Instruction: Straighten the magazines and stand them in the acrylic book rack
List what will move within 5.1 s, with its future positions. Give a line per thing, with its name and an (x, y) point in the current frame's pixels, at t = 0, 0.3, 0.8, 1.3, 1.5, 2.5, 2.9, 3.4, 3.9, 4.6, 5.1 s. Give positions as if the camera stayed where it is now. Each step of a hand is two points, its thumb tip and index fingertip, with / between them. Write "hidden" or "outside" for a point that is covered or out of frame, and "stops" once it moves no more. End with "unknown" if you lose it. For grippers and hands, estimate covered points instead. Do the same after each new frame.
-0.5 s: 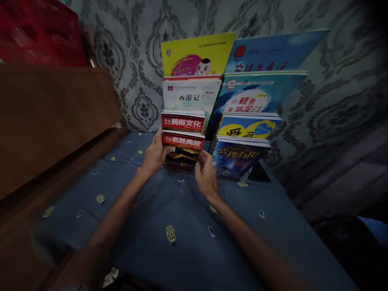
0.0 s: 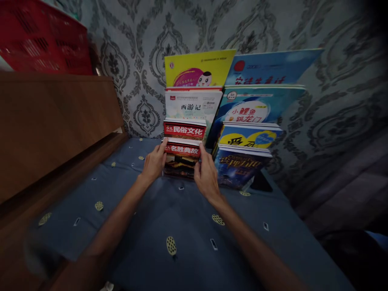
left hand: (164, 153)/(167, 137) (165, 153)/(168, 137) (163, 149)/(166, 141) (163, 148)/(165, 139) (163, 148)/(166, 141) (165, 144)/(161, 127) (166, 138)/(166, 118) (165, 145)/(165, 139) (165, 148)/(166, 144) (162, 155)/(164, 143) (162, 155)/(165, 144)
right hand: (199, 162)/(201, 140) (198, 162)/(202, 141) (194, 160)/(198, 145) (192, 161)/(200, 146) (192, 158)/(201, 143) (191, 148)/(202, 135) (193, 139)/(206, 123) (194, 142)/(201, 132) (194, 142)/(200, 134) (189, 155)/(192, 150) (192, 159)/(200, 149)

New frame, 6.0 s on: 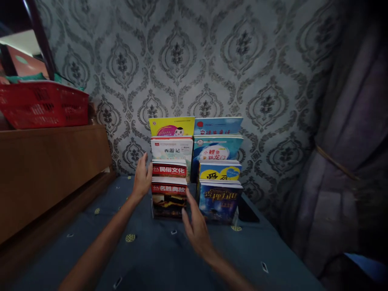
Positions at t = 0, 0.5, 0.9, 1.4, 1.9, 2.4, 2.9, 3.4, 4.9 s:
left hand: (151, 164)/(149, 154) (153, 165)/(154, 158) (156, 151)/(154, 145) (155, 148)/(157, 145) (157, 132)/(157, 131) (158, 132)/(156, 132) (157, 132)/(156, 133) (157, 132)/(156, 133) (158, 133)/(156, 128)
right hand: (184, 210)/(186, 191) (179, 176)/(185, 162) (182, 166)/(188, 154) (183, 163)/(189, 151) (183, 165)/(189, 151) (200, 147)/(199, 131) (209, 128)/(203, 119) (210, 129)/(203, 119) (233, 137)/(224, 133)

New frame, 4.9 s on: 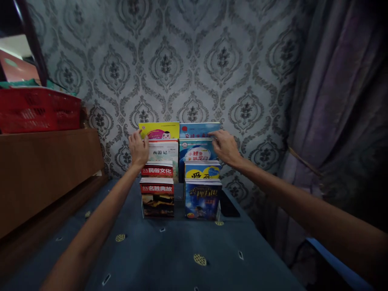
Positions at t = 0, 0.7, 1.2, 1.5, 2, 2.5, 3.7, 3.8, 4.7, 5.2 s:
left hand: (147, 136)/(145, 131) (182, 145)/(184, 138) (182, 144)/(184, 139) (182, 144)/(185, 139) (181, 147)/(186, 138) (187, 168)/(189, 162) (187, 168)/(188, 165) (187, 168)/(188, 164) (181, 169)/(185, 160) (186, 181)/(183, 166)
right hand: (212, 139)/(205, 136) (216, 145)/(208, 139) (217, 146)/(208, 139) (217, 146)/(208, 138) (222, 155)/(219, 143) (217, 169)/(212, 160) (220, 172)/(217, 164) (220, 172)/(217, 164) (218, 172)/(218, 164) (217, 173)/(213, 167)

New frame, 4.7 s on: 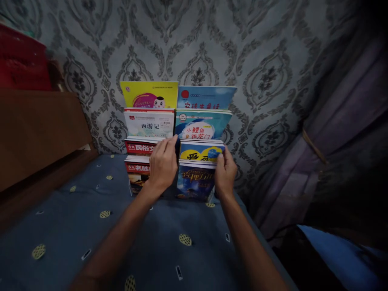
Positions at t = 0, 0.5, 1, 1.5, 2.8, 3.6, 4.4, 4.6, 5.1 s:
left hand: (174, 147)/(179, 136) (180, 162)/(178, 144) (179, 161)/(181, 146) (180, 162)/(181, 146) (180, 179)/(181, 161) (184, 181)/(179, 160) (186, 166)/(180, 146) (168, 159)/(173, 147) (157, 143)/(157, 138)
right hand: (220, 153)/(221, 143) (218, 154)/(214, 147) (217, 154)/(211, 149) (216, 154)/(210, 150) (215, 172)/(214, 162) (217, 170)/(215, 161) (221, 149)/(221, 141) (219, 156)/(221, 143) (159, 212)/(151, 197)

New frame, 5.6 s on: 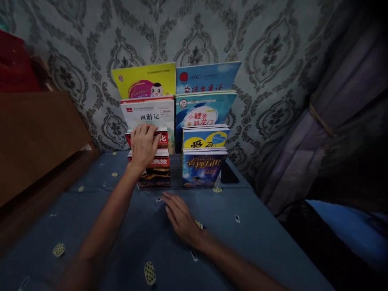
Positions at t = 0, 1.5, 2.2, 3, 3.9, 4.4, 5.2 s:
left hand: (160, 134)/(159, 129) (155, 156)/(156, 148) (153, 156)/(155, 149) (133, 155)/(137, 152) stops
right hand: (167, 208)/(157, 198) (168, 205)/(161, 197) (165, 178)/(155, 164) (162, 168)/(154, 153) stops

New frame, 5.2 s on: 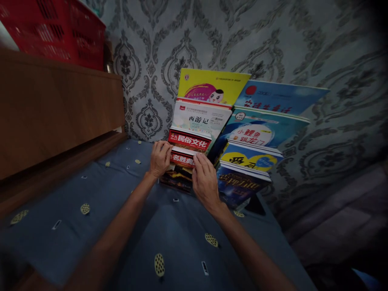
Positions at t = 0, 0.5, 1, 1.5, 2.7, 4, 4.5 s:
left hand: (170, 148)/(173, 149) (170, 148)/(173, 147) (171, 147)/(174, 130) (172, 149)/(174, 129) (170, 151)/(174, 129) (170, 151)/(170, 152) (181, 158)/(187, 152)
right hand: (195, 169)/(192, 154) (195, 170)/(192, 154) (196, 170)/(191, 154) (197, 169)/(190, 157) (203, 168)/(195, 158) (212, 176)/(199, 173) (212, 176)/(198, 173)

